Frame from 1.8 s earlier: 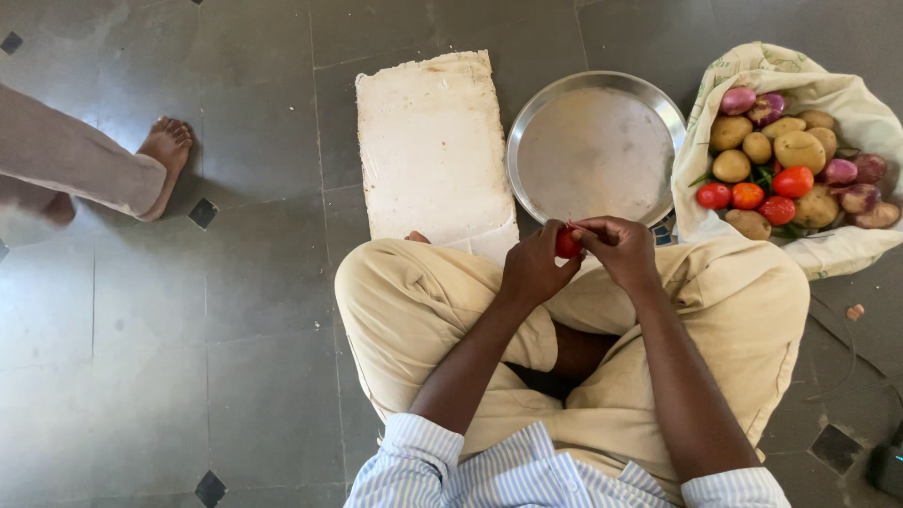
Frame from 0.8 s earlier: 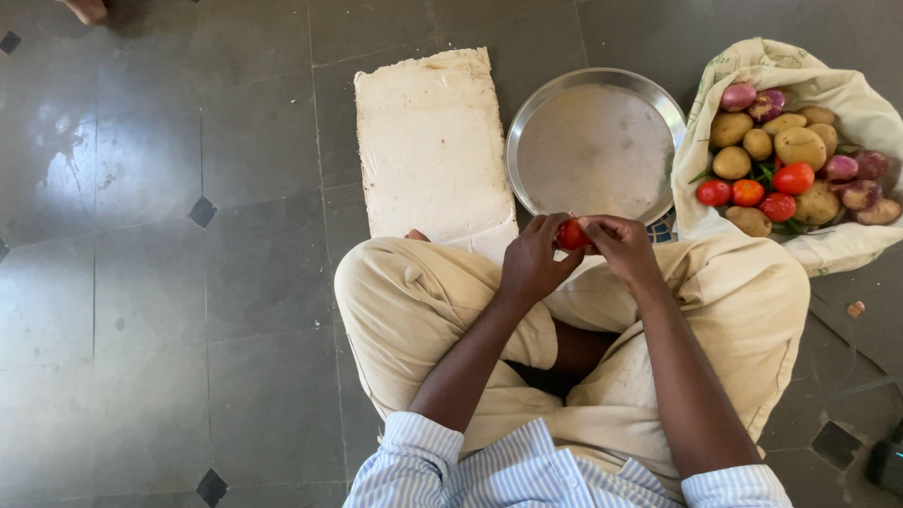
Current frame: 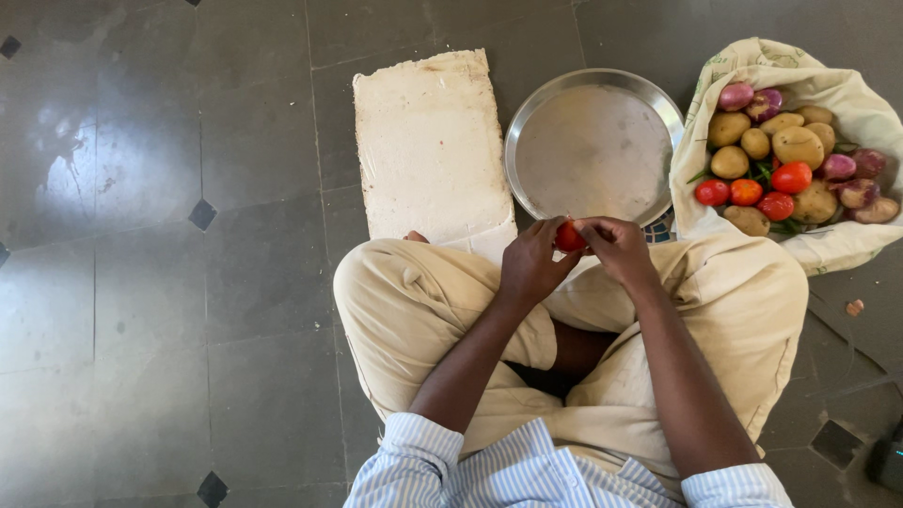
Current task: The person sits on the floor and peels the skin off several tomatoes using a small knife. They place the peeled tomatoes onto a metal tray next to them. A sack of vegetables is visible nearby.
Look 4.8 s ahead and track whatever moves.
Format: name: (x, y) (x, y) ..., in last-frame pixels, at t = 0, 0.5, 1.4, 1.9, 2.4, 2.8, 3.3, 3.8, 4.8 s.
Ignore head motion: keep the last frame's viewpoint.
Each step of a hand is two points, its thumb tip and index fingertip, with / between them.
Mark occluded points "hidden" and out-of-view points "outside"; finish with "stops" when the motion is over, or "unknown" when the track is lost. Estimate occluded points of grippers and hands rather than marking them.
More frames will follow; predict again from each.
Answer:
round red tomato: (569, 237) (566, 235) (567, 240) (568, 234) (558, 228) (560, 229) (562, 228) (559, 235) (562, 205)
small knife blade: hidden hidden hidden (576, 219) (568, 216) (570, 216) (574, 215) (571, 218) (566, 174)
left hand: (581, 250)/(565, 216) (580, 249)/(560, 218) (581, 255)/(565, 224) (574, 252)/(566, 217) (552, 219)/(553, 222) (543, 217)/(557, 226) (549, 234)/(549, 208) (572, 247)/(555, 208) (561, 227)/(550, 217)
right hand: (579, 227)/(574, 224) (574, 229)/(577, 225) (577, 233)/(576, 229) (577, 228)/(581, 224) (572, 234)/(565, 212) (572, 233)/(565, 212) (577, 228)/(573, 214) (579, 226)/(574, 219) (559, 225)/(571, 204)

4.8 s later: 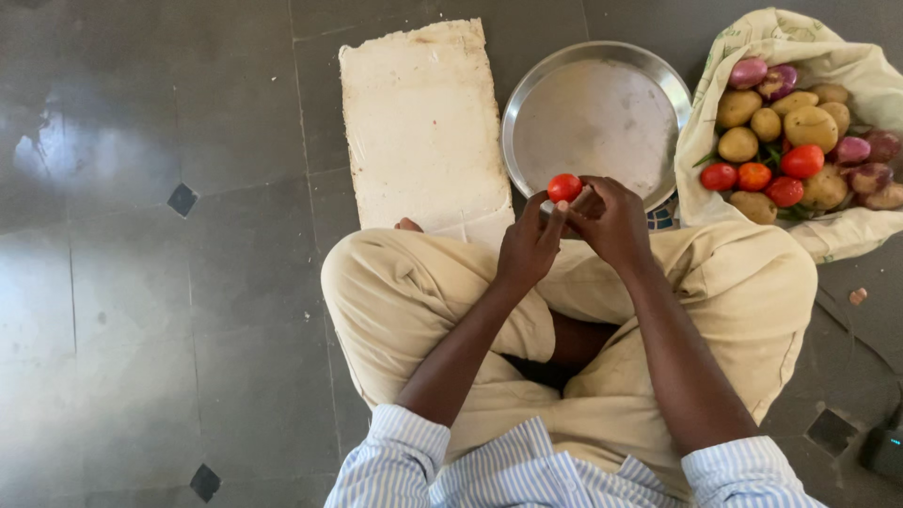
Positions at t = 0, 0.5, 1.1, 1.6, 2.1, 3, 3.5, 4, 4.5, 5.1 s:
round red tomato: (564, 188) (552, 115) (547, 70) stops
oval red tomato: (803, 161) (803, 161) (803, 161) (801, 159) (800, 158) (567, 210) (562, 228) (558, 218) stops
small knife blade: (569, 151) (567, 131) (571, 88) hidden hidden hidden (574, 223) (572, 203) stops
left hand: (563, 210)/(551, 198) (584, 266)/(557, 243) (586, 274)/(562, 230) (582, 281)/(560, 239) (576, 277)/(557, 256) (572, 230)/(554, 197) (587, 239)/(562, 207) (568, 232)/(554, 191) (564, 229)/(552, 193) (569, 233)/(559, 197)
right hand: (560, 207)/(574, 184) (553, 141)/(571, 120) (546, 110)/(573, 78) (792, 145)/(826, 126) (788, 166)/(819, 172) (568, 223)/(580, 206) (582, 213)/(567, 212) (579, 218)/(570, 199) (585, 216)/(573, 198) (579, 221)/(570, 206)

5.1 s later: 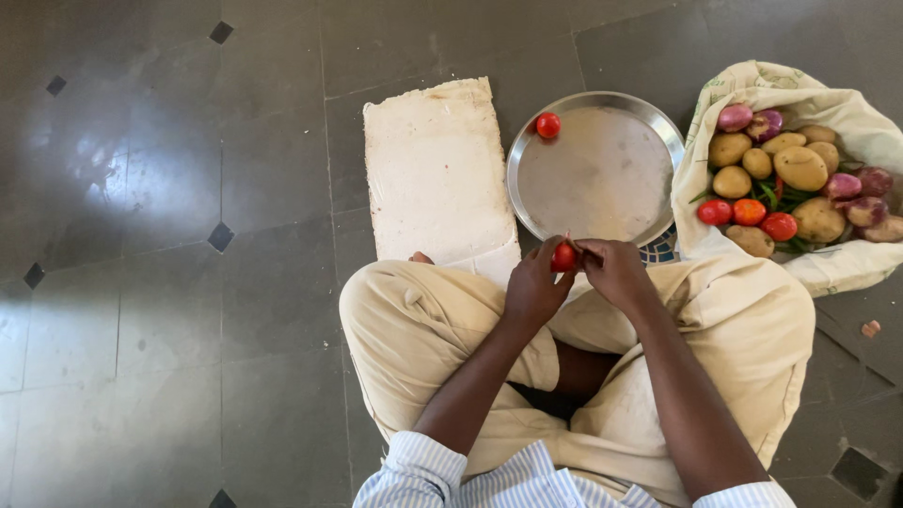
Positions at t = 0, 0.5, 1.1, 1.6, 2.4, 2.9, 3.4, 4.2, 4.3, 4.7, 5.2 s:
left hand: (572, 270)/(561, 237) (568, 282)/(557, 241) (568, 285)/(559, 240) (571, 279)/(561, 229) (580, 282)/(551, 263) (581, 291)/(556, 268) (578, 280)/(551, 263) (578, 278)/(557, 254) (580, 279)/(559, 253) (582, 281)/(564, 252) (575, 277)/(558, 248)
right hand: (581, 259)/(572, 245) (580, 263)/(566, 248) (575, 272)/(565, 260) (568, 272)/(563, 268) (566, 275)/(565, 245) (566, 277)/(570, 259) (567, 262)/(571, 258) (568, 264)/(572, 263) (570, 262)/(574, 260) (570, 261)/(573, 264) (566, 260)/(570, 276)

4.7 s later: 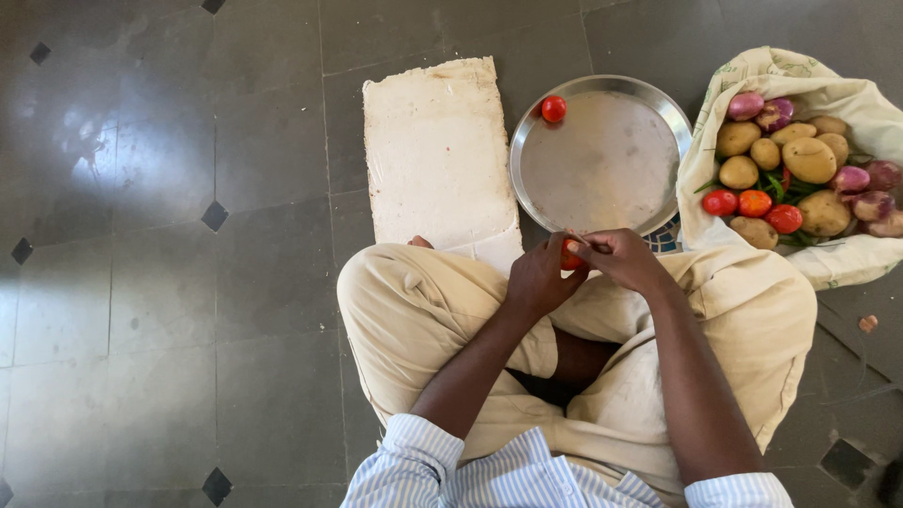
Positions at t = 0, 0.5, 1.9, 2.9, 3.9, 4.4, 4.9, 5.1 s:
oval red tomato: (571, 255) (568, 253) (573, 253) (574, 257) (564, 263) (559, 266) (548, 246) (548, 242)
small knife blade: (578, 237) hidden hidden (587, 236) (568, 266) (598, 222) (595, 229) (571, 236)
left hand: (587, 269)/(570, 239) (580, 265)/(564, 234) (589, 263)/(571, 228) (592, 268)/(576, 233) (566, 286)/(556, 274) (564, 273)/(556, 254) (565, 249)/(545, 226) (563, 237)/(548, 223)
right hand: (575, 248)/(578, 251) (572, 247)/(574, 263) (577, 237)/(576, 249) (578, 243)/(582, 246) (575, 267)/(577, 262) (617, 214)/(610, 211) (590, 238)/(594, 220) (575, 245)/(568, 231)

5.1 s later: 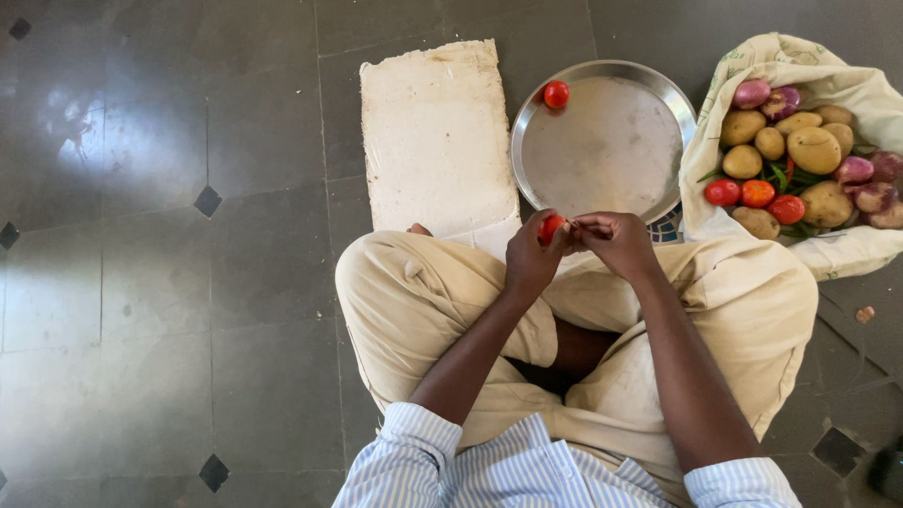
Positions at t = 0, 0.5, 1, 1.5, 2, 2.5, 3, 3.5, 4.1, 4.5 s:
oval red tomato: (552, 230) (561, 226) (568, 224) (562, 227) (562, 226) (565, 236) (571, 228) (561, 228) (570, 223) (577, 224)
left hand: (568, 225)/(553, 211) (570, 225)/(562, 230) (558, 215)/(557, 236) (565, 222)/(553, 237) (576, 239)/(551, 210) (579, 247)/(562, 214) (582, 246)/(563, 209) (570, 244)/(552, 205) (578, 240)/(563, 201) (584, 242)/(570, 201)
right hand: (578, 234)/(571, 220) (582, 226)/(576, 214) (573, 239)/(564, 211) (584, 234)/(578, 215) (582, 237)/(574, 214) (587, 232)/(576, 214) (588, 239)/(577, 220) (589, 226)/(584, 210) (585, 223)/(578, 212) (590, 218)/(581, 211)

